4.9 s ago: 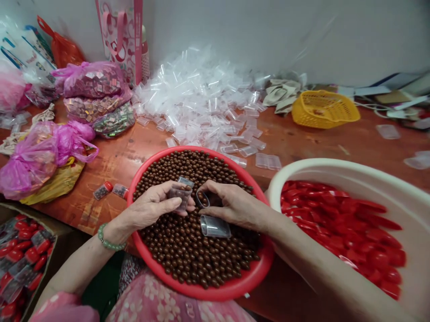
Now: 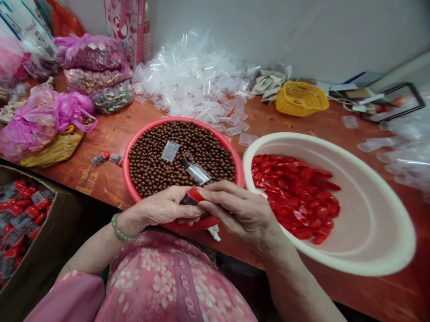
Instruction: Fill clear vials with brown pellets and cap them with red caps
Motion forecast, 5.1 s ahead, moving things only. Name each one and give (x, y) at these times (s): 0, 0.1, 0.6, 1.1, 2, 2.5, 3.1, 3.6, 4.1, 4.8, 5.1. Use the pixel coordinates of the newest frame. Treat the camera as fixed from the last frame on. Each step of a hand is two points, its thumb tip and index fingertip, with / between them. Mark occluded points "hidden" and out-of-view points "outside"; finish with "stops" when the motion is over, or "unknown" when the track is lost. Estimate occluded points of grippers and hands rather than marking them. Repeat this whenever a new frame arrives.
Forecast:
clear plastic vial: (189, 201) (187, 205) (179, 211) (188, 203) (191, 202) (133, 174) (113, 169) (102, 166) stops
clear plastic vial: (171, 151) (171, 151) (171, 151) (171, 151) (171, 151) (171, 151) (171, 151) (164, 156) (165, 155) (166, 153) (171, 142)
red plastic cap: (196, 194) (195, 198) (197, 203) (194, 188) (191, 185) (133, 161) (109, 157) (110, 162) stops
left hand: (214, 213)/(200, 214) (213, 218)/(197, 218) (194, 194)/(197, 214) (182, 173)/(200, 212) (191, 170)/(198, 196) (126, 150)/(142, 160) (114, 158)/(112, 155) (85, 163)/(90, 162) (156, 175)/(151, 153) (160, 162)/(159, 141) (165, 156)/(164, 139)
right hand: (204, 203)/(192, 198) (203, 210)/(189, 202) (204, 210)/(202, 188) (176, 223)/(191, 179) (176, 202)/(180, 170) (163, 178)/(166, 149) (167, 154)/(170, 148) (164, 162)/(154, 152) (168, 154)/(165, 160) (165, 163)/(157, 155) (169, 156)/(160, 146)

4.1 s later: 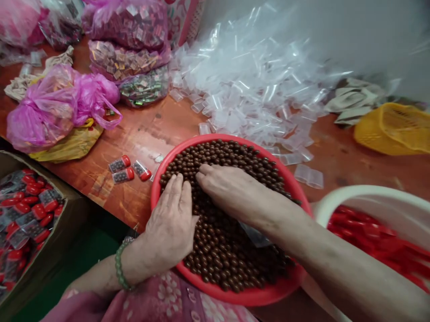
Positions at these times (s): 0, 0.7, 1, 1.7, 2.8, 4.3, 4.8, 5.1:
clear plastic vial: (211, 189) (215, 190) (239, 191) (229, 207) (220, 204) (229, 205) (229, 201) (230, 201)
left hand: (194, 214)/(192, 182) (206, 201)/(208, 170) (220, 201)/(217, 170) (235, 212)/(226, 210) (229, 216)/(224, 208) (246, 224)/(242, 196) (233, 231)/(248, 191) (235, 229)/(251, 193)
right hand: (210, 182)/(202, 186) (212, 205)/(199, 186) (236, 215)/(214, 186) (251, 223)/(242, 211) (227, 223)/(220, 202) unknown

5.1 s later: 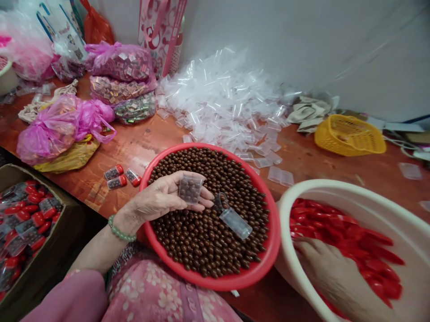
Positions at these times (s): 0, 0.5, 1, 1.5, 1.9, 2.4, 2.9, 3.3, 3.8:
clear plastic vial: (190, 188) (203, 198) (189, 198) (189, 190) (189, 187) (183, 197) (196, 205) (193, 206) (194, 199)
red plastic cap: hidden (279, 213) (221, 226) (220, 199) (224, 194) (207, 200) (208, 196) (203, 198) (205, 192)
left hand: (193, 208)/(206, 182) (208, 216)/(215, 191) (213, 212)/(201, 190) (214, 207)/(201, 188) (213, 201)/(205, 190) (208, 207)/(200, 203) (220, 222)/(218, 219) (212, 224)/(212, 221) (217, 221)/(214, 217)

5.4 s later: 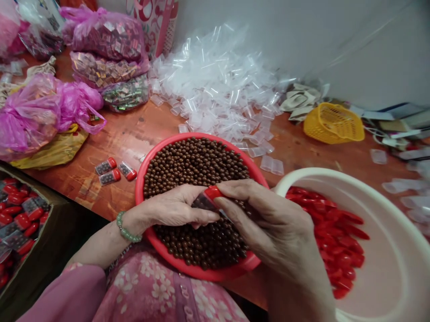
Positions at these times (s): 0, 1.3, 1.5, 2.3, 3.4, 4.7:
clear plastic vial: (204, 202) hidden hidden (99, 151) stops
clear plastic vial: hidden hidden (221, 192) (228, 191) (195, 185) (201, 190)
red plastic cap: (214, 194) (166, 180) (116, 154) (109, 147) stops
left hand: (235, 224)/(213, 220) (155, 165)/(162, 190) (115, 149)/(119, 158) (200, 198)/(202, 175) (203, 196)/(202, 191) (217, 205)/(210, 200)
right hand: (219, 202)/(215, 197) (192, 205)/(203, 170) (219, 192)/(219, 173) (217, 197)/(212, 182) (207, 192)/(210, 187) (218, 184)/(208, 178)

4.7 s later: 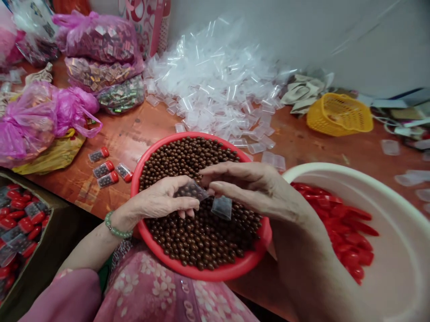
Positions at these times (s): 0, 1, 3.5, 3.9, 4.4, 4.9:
clear plastic vial: (192, 191) (193, 186) (190, 188) (199, 199) (189, 188) (190, 187)
red plastic cap: hidden hidden hidden (256, 195) (235, 194) (227, 203)
left hand: (207, 207)/(202, 202) (198, 198)/(203, 192) (199, 198)/(203, 181) (232, 227)/(213, 187) (219, 201)/(201, 183) (216, 202)/(204, 182)
right hand: (208, 186)/(198, 180) (204, 196)/(194, 182) (337, 236)/(348, 241) (243, 199)/(251, 192) (222, 199)/(235, 179) (245, 198)/(224, 208)

